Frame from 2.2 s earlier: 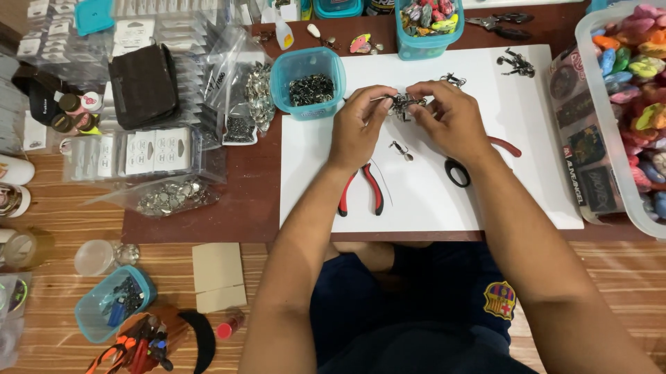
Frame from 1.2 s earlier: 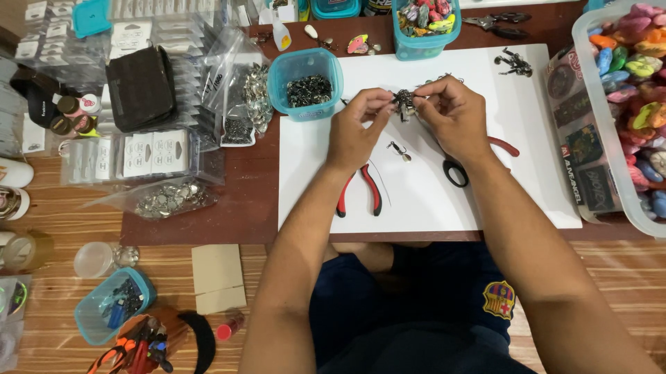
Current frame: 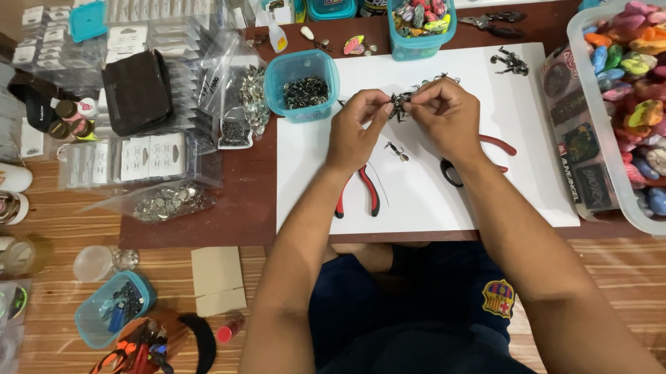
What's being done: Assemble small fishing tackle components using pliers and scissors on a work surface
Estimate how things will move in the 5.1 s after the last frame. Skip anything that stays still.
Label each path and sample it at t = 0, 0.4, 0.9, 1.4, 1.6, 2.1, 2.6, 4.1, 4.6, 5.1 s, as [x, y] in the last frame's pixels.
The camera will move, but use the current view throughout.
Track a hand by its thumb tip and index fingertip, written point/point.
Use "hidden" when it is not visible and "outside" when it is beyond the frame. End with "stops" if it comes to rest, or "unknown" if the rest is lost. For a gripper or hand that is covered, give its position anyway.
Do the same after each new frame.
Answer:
left hand: [390, 107]/[389, 100] [391, 111]/[388, 108] [373, 97]/[370, 94] [382, 102]/[382, 98] [375, 98]/[376, 96] [376, 97]/[375, 94] [376, 98]/[374, 95] [377, 98]/[381, 91] stops
right hand: [409, 106]/[417, 101] [402, 111]/[412, 104] [411, 96]/[411, 90] [415, 91]/[410, 91] [417, 88]/[412, 93] [394, 114]/[398, 94] [403, 106]/[403, 93] [412, 98]/[414, 83] [396, 105]/[399, 97] [404, 99]/[404, 92]

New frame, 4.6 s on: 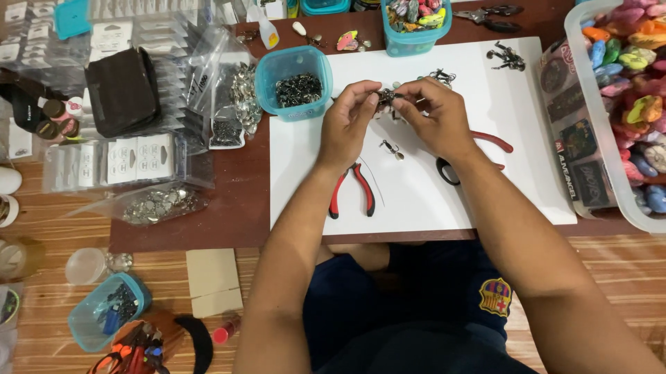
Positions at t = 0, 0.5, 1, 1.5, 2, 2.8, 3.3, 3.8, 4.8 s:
tangled bunch of dark hooks with spinner blades: [386, 101] [391, 99] [386, 99] [388, 101] [405, 83] stops
small hook with silver spinner blade: hidden hidden hidden [376, 117] [372, 115] [341, 104] [334, 101] [358, 103] [345, 122]
left hand: [376, 99]/[380, 86] [374, 97]/[378, 84] [373, 97]/[376, 85] [375, 97]/[378, 84] [354, 108]/[362, 83] [338, 113]/[335, 108] [345, 112]/[341, 97] [360, 109]/[360, 105] [345, 109]/[351, 101]
right hand: [392, 101]/[396, 92] [401, 94]/[401, 87] [395, 99]/[397, 89] [397, 97]/[401, 89] [419, 84]/[421, 76] [404, 115]/[396, 98] [403, 117]/[392, 106] [393, 112]/[387, 100] [406, 99]/[411, 96]

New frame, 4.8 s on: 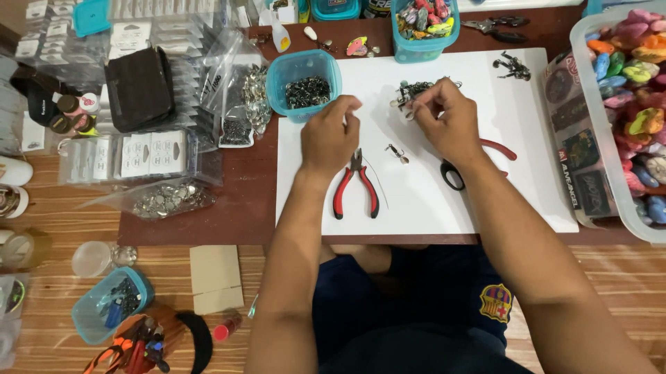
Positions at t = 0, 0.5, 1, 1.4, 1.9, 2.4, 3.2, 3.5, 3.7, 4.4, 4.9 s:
small pliers with red and black handles: [356, 183] [356, 183] [356, 183] [356, 183] [356, 183] [356, 183] [356, 183] [356, 183] [356, 183] [357, 174] [383, 130]
small hook with silver spinner blade: [398, 154] [398, 154] [398, 154] [398, 154] [398, 154] [398, 154] [396, 157] [396, 148] [396, 151] [429, 134] [425, 125]
small hook with silver spinner blade: [352, 128] [345, 137] [372, 128] [391, 122] [402, 110] [418, 106] hidden hidden hidden hidden hidden
left hand: [353, 116]/[360, 108] [349, 142]/[344, 131] [373, 125]/[368, 125] [380, 122]/[371, 122] [364, 174]/[337, 175] [373, 160]/[347, 160] [392, 158]/[396, 151] [388, 148]/[392, 143] [389, 151]/[393, 147] [370, 190]/[344, 165] [375, 140]/[395, 136]
right hand: [413, 107]/[418, 105] [419, 100]/[420, 90] [394, 128]/[392, 112] [397, 131]/[397, 120] [406, 119]/[411, 108] [430, 106]/[430, 94] [413, 132]/[411, 126] [407, 156]/[411, 150] [406, 158]/[406, 151] [436, 131]/[439, 128] [429, 128]/[432, 130]

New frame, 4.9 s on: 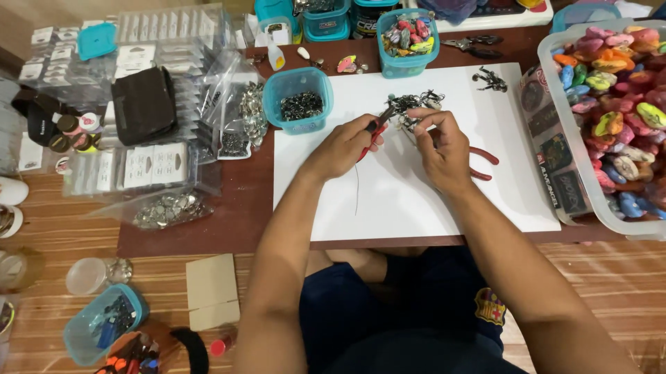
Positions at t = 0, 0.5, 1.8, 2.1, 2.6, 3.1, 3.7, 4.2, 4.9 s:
small pliers with red and black handles: [375, 131] [377, 133] [359, 135] [357, 135] [357, 136] [352, 133] [353, 129] [364, 133] [362, 136]
long-nose pliers with red handles: [477, 160] [477, 160] [452, 148] [454, 150] [472, 124] [419, 149] [405, 162] [414, 112] [425, 115]
small hook with silver spinner blade: [412, 124] [406, 125] [382, 133] [381, 133] [380, 137] [376, 131] [378, 121] [389, 126] [387, 133]
left hand: [367, 139]/[385, 135] [374, 142]/[384, 137] [369, 134]/[353, 141] [367, 134]/[353, 140] [371, 133]/[349, 143] [367, 131]/[345, 144] [367, 122]/[348, 140] [381, 132]/[359, 142] [377, 137]/[354, 142]
right hand: [417, 127]/[419, 129] [410, 129]/[416, 130] [464, 171]/[465, 141] [467, 173]/[471, 149] [469, 162]/[485, 138] [427, 159]/[410, 131] [419, 178]/[397, 139] [393, 143]/[402, 123] [402, 136]/[412, 122]

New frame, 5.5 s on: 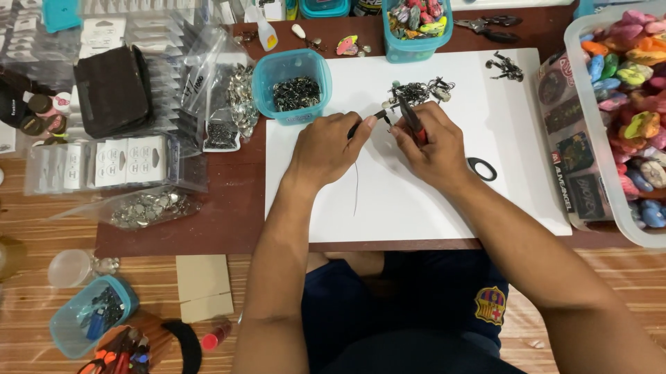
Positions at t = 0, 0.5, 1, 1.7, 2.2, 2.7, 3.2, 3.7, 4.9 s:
small pliers with red and black handles: [360, 126] [346, 123] [348, 124] [349, 125] [348, 122] [342, 119] [347, 122] stops
long-nose pliers with red handles: [413, 124] [427, 152] [406, 159] [406, 157] [409, 151] [399, 157] [398, 155] [400, 152] [431, 132]
small hook with silver spinner blade: [388, 122] [375, 120] [378, 122] [377, 120] [379, 117] [375, 113] [376, 112] [376, 114] [381, 119]
left hand: [374, 121]/[359, 135] [362, 118]/[338, 131] [365, 119]/[344, 129] [369, 122]/[343, 132] [368, 118]/[343, 130] [362, 114]/[341, 128] [365, 115]/[342, 128] [368, 115]/[346, 125] [369, 117]/[348, 128]
right hand: [393, 129]/[398, 126] [428, 165]/[414, 116] [413, 168]/[392, 125] [408, 175]/[390, 122] [405, 171]/[392, 109] [402, 168]/[385, 122] [397, 158]/[381, 117] [401, 150]/[390, 110] [401, 139]/[408, 124]

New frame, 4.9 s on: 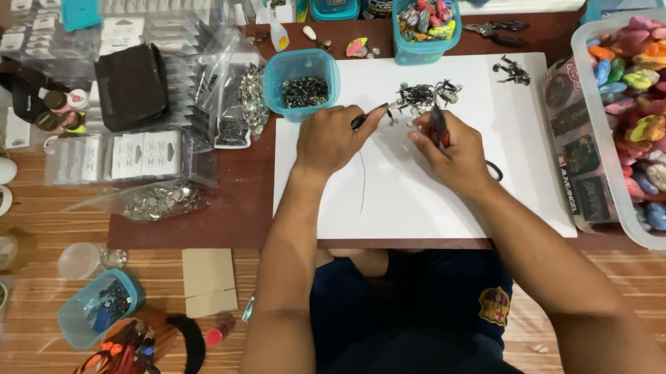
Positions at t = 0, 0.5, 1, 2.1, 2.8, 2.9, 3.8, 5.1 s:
small pliers with red and black handles: [362, 119] [367, 120] [367, 122] [333, 134] stops
long-nose pliers with red handles: [440, 130] [430, 128] [462, 104] [442, 139] [445, 121] [452, 112] [457, 113] [453, 136]
small hook with silver spinner blade: [391, 116] [399, 115] [431, 135] [406, 131] [404, 127] [402, 126] [402, 128] [420, 131]
left hand: [379, 114]/[358, 125] [385, 122]/[370, 119] [374, 134]/[360, 120] [404, 119]/[407, 116] [405, 119]/[403, 108] [404, 119]/[400, 106] [408, 119]/[402, 107] [417, 128]/[417, 123]
right hand: [411, 136]/[418, 122] [406, 126]/[409, 121] [435, 112]/[430, 116] [414, 141]/[417, 136] [422, 139]/[423, 133] [431, 131]/[431, 124] [438, 129]/[437, 123] [426, 139]/[431, 137]

